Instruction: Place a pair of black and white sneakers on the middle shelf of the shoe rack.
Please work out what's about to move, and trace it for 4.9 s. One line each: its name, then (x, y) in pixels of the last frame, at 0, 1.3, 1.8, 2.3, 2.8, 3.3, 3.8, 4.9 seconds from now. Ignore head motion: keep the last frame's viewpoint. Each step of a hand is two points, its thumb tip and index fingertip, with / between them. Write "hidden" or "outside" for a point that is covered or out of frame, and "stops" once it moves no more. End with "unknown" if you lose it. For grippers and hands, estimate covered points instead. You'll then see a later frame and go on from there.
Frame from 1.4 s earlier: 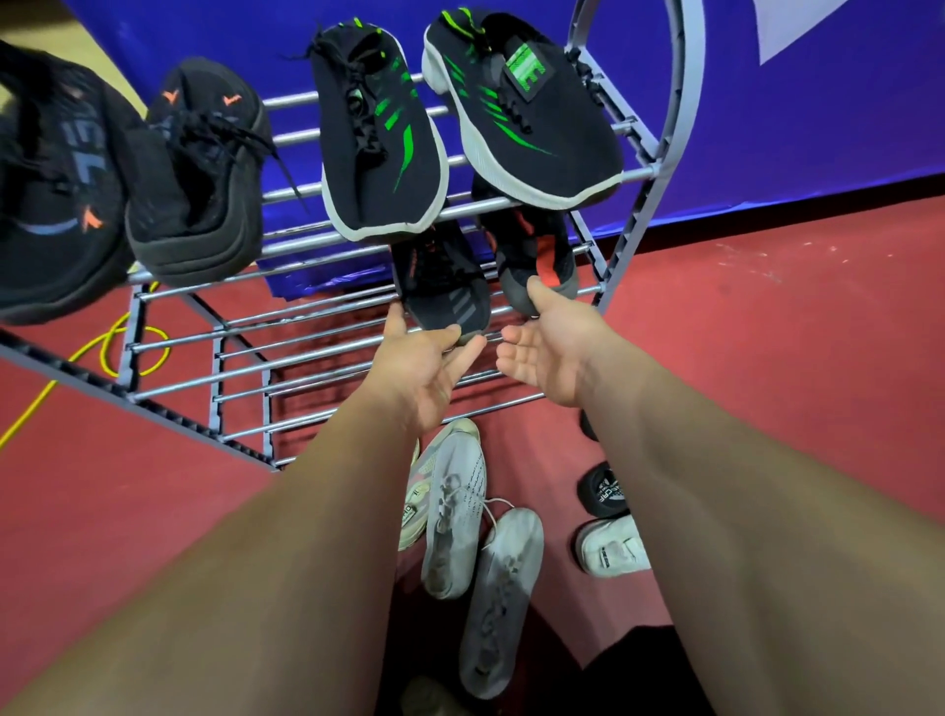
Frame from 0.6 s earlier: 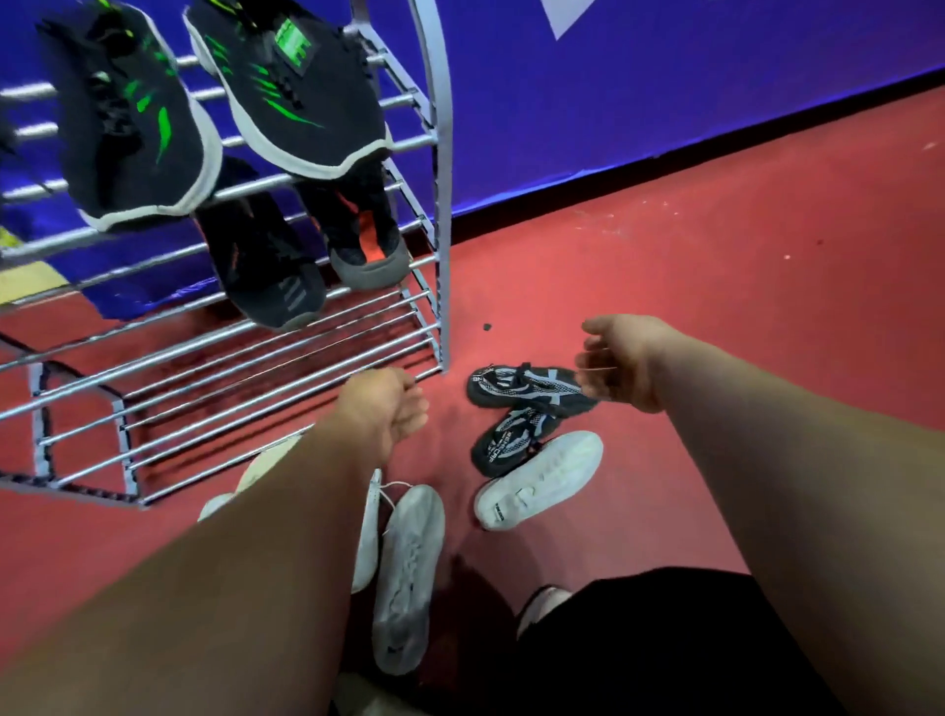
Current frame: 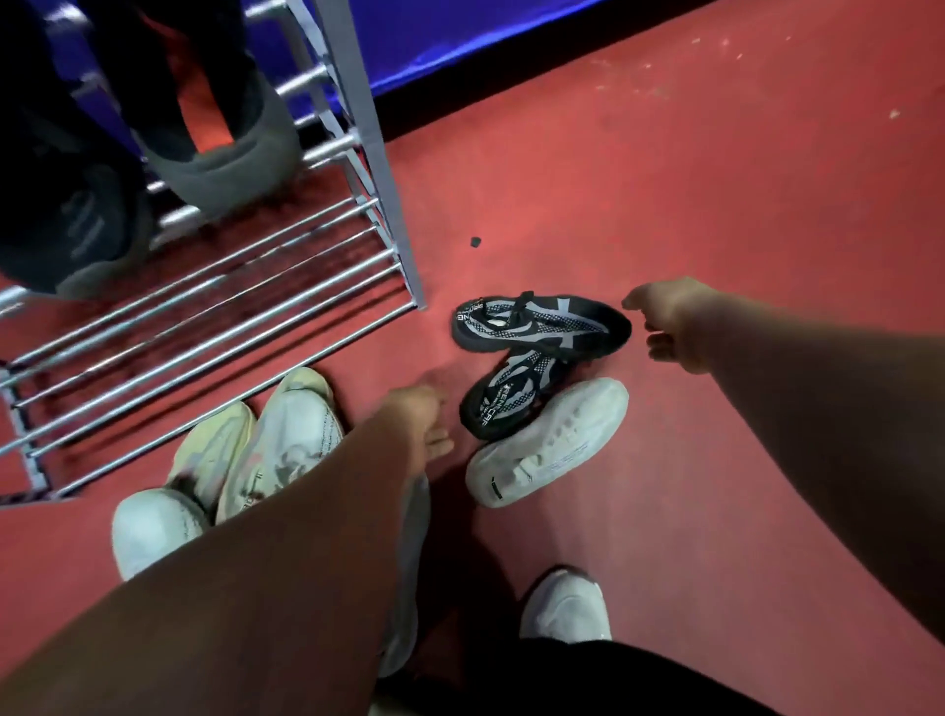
black and white sneaker with lettered tongue: (511, 393) (506, 390) (325, 556) outside hidden outside outside outside
black and white sneaker: (540, 325) (534, 313) (428, 386) outside outside outside outside outside
left hand: (440, 394)/(443, 396) (480, 393)/(471, 410) (254, 551)/(170, 628) outside unknown
right hand: (623, 305)/(631, 316) (585, 309)/(597, 309) (440, 326)/(455, 353) outside outside outside outside outside

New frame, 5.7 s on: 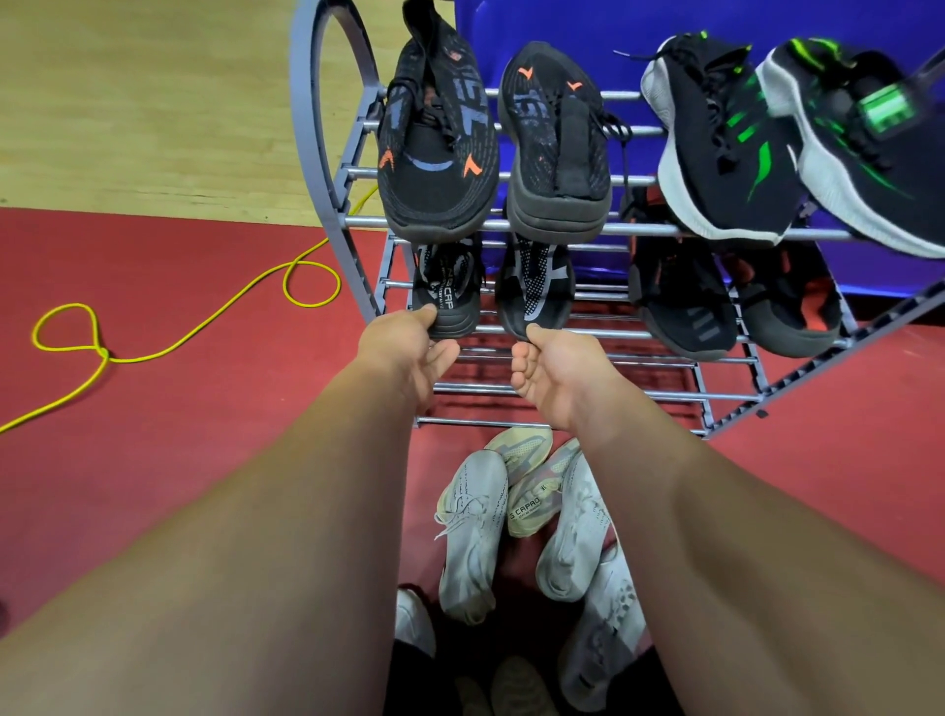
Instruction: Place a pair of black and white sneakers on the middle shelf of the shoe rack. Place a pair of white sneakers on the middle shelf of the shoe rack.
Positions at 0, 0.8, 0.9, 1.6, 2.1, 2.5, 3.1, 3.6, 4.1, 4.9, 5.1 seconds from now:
white sneaker with green tongue label: (472, 534) (472, 534) (472, 534) (472, 534) (472, 534) (472, 534) (472, 534) (474, 529) (481, 533) (485, 520) (483, 520)
white sneaker with dotted stitching: (576, 531) (576, 531) (576, 531) (576, 531) (576, 531) (576, 531) (576, 531) (577, 514) (567, 507) (572, 516) (573, 517)
left hand: (436, 315)/(441, 318) (576, 358)/(575, 370) (598, 377)/(594, 389) (596, 439)/(590, 445) (498, 442)/(499, 448) (478, 506)/(479, 508) (455, 540)/(460, 540) (481, 561)/(478, 562) (482, 554)/(487, 558) (485, 568)/(485, 546) (485, 556)/(486, 544)
right hand: (528, 334)/(516, 341) (773, 388)/(758, 407) (815, 407)/(798, 422) (749, 389)/(733, 401) (614, 434)/(609, 441) (589, 518)/(588, 519) (606, 511)/(605, 515) (584, 504)/(583, 523) (594, 491)/(608, 491) (609, 516)/(600, 514) (608, 491)/(607, 503)

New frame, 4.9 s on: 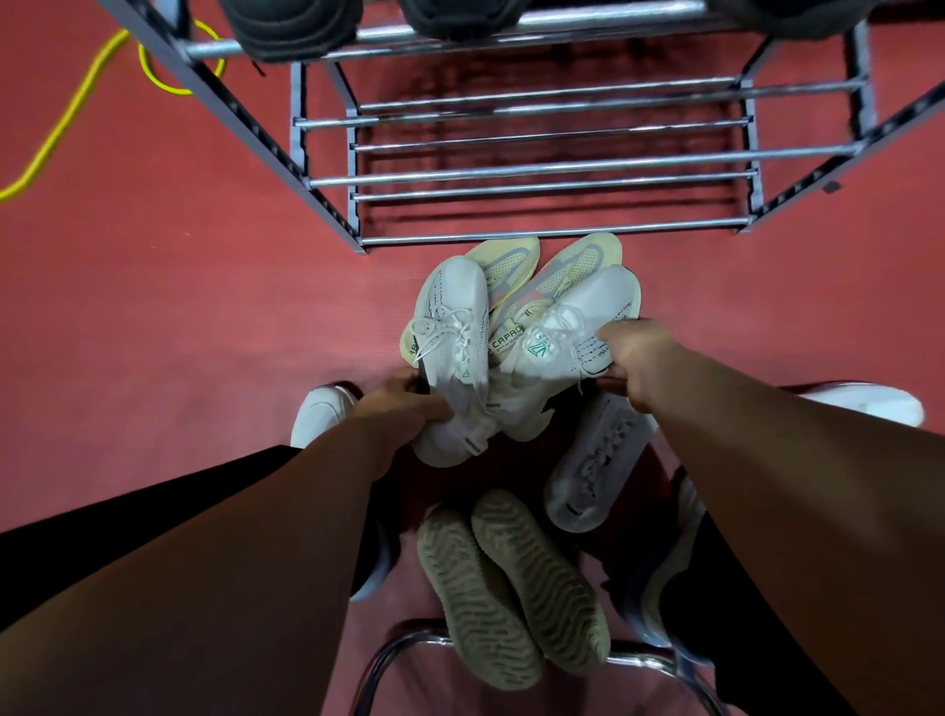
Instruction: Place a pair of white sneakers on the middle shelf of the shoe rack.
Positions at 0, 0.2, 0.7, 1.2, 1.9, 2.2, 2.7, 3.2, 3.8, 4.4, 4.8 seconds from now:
white sneaker with green tongue label: (453, 359) (451, 360) (417, 388) (426, 352) (702, 219) (704, 176) (723, 155) (680, 135) (642, 124) (646, 132) (669, 133)
white sneaker with dotted stitching: (563, 344) (564, 346) (582, 362) outside outside outside outside (892, 141) (831, 117) (818, 118) (816, 108)
left hand: (451, 415)/(451, 390) (450, 402)/(453, 387) (422, 372)/(430, 392) (401, 385)/(417, 385) (739, 222)/(731, 225) (716, 229)/(714, 207) (739, 204)/(747, 192) (687, 178)/(696, 166) (638, 158)/(653, 136) (668, 168)/(657, 192) (684, 158)/(683, 178)
right hand: (609, 341)/(597, 340) (609, 310)/(607, 326) (660, 322)/(655, 347) outside outside outside outside (938, 237)/(896, 229) (834, 178)/(796, 183) (822, 205)/(792, 189) (817, 173)/(804, 168)

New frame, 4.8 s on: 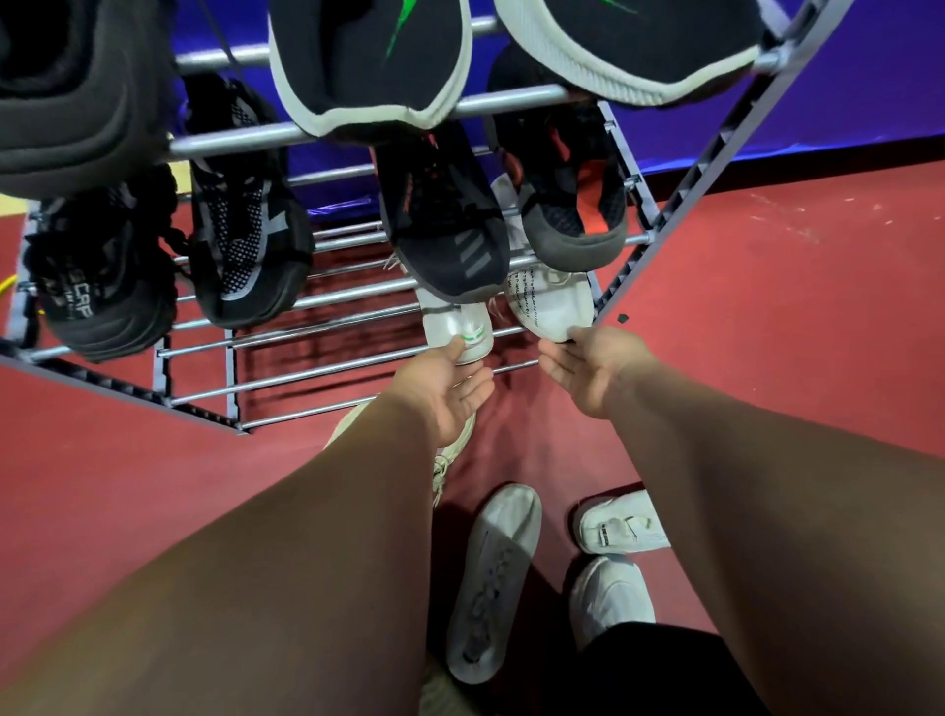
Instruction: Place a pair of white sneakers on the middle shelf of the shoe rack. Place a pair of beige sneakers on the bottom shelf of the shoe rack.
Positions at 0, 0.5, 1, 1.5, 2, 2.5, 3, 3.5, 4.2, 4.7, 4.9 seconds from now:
white sneaker with green tongue label: (456, 325) (476, 325) (476, 323) (472, 322) (460, 331) stops
beige sneaker with round logo: outside outside outside outside outside outside outside outside outside outside (381, 673)
beige sneaker with heel tab: (418, 681) (418, 681) (418, 681) (418, 681) (418, 681) (418, 681) (418, 681) (418, 681) outside (499, 656) (510, 558)
left hand: (465, 344)/(476, 352) (483, 344)/(492, 349) (482, 345)/(494, 347) (483, 339)/(486, 351) (445, 379)/(442, 383) outside/(339, 688) (349, 670)/(347, 635) (368, 693)/(359, 680) (391, 695)/(366, 692) (420, 609)/(400, 614) (439, 575)/(404, 551)
right hand: (566, 337)/(556, 334) (568, 330)/(563, 332) (566, 331)/(557, 327) (569, 329)/(558, 333) (650, 395)/(648, 397) (757, 657)/(744, 645) (649, 589)/(643, 587) (513, 632)/(513, 616) outside (489, 633)/(483, 643) (511, 556)/(521, 539)

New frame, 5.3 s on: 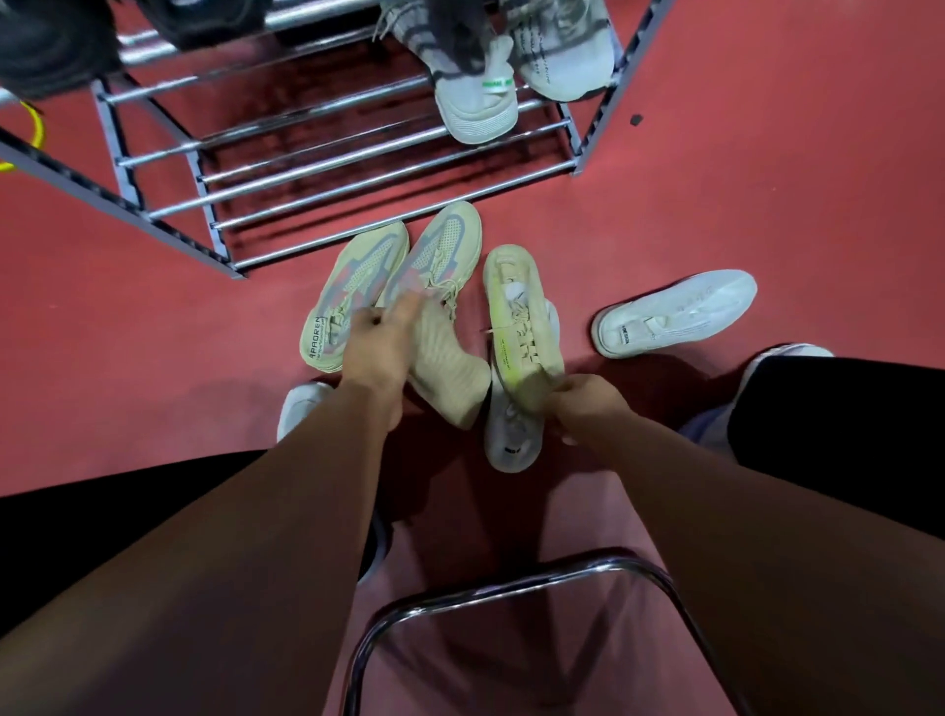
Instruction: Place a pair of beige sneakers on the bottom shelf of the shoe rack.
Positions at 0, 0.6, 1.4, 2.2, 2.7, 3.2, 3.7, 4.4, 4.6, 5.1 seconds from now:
beige sneaker with round logo: (440, 362) (471, 301) (440, 276) (354, 289) hidden outside (72, 210) (125, 176) (155, 155) (190, 163)
beige sneaker with heel tab: (521, 328) (526, 330) (562, 347) (504, 353) (692, 397) (587, 297) (392, 176) (351, 140) (338, 135) (301, 117)
left hand: (417, 281)/(410, 314) (448, 351)/(453, 357) (430, 337)/(439, 323) (416, 426)/(473, 384) unknown
right hand: (540, 397)/(545, 409) (538, 373)/(542, 389) (644, 351)/(621, 338) (467, 296)/(448, 291) (752, 351)/(616, 296) (630, 233)/(588, 238) (409, 159)/(397, 161) (390, 175)/(368, 176) (366, 164)/(353, 170) (315, 114)/(306, 111)

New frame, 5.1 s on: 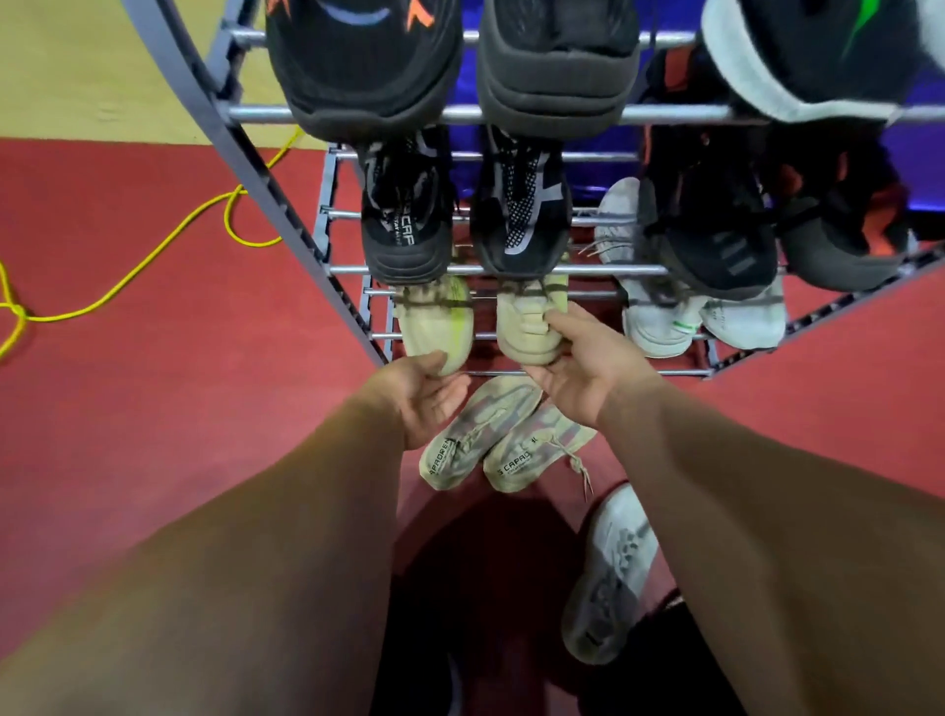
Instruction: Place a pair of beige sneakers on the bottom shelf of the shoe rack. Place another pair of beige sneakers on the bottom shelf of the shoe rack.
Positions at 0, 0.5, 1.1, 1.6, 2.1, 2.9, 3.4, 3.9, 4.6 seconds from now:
beige sneaker with round logo: (436, 323) (433, 316) (426, 309) stops
beige sneaker with heel tab: (532, 316) (523, 322) (511, 307) stops
beige sneaker with pink-grey pattern: (477, 431) (477, 431) (477, 431) (477, 431) (477, 431) (482, 427) (495, 435) (449, 500) (416, 411)
beige sneaker with pink-grey pattern: (537, 444) (537, 444) (537, 444) (537, 444) (537, 444) (548, 429) (552, 458) (535, 540) (537, 380)
left hand: (449, 360)/(457, 364) (436, 358)/(437, 350) (427, 341)/(427, 343) (433, 336)/(438, 341) (439, 467)/(444, 473) (448, 462)/(451, 466) (494, 460)/(488, 479) (444, 525)/(441, 544) (434, 435)/(440, 443)
right hand: (544, 318)/(533, 309) (518, 352)/(516, 359) (514, 326)/(505, 337) (505, 330)/(499, 353) (585, 444)/(582, 461) (585, 392)/(582, 395) (586, 433)/(590, 440) (563, 541)/(582, 546) (551, 409)/(543, 406)

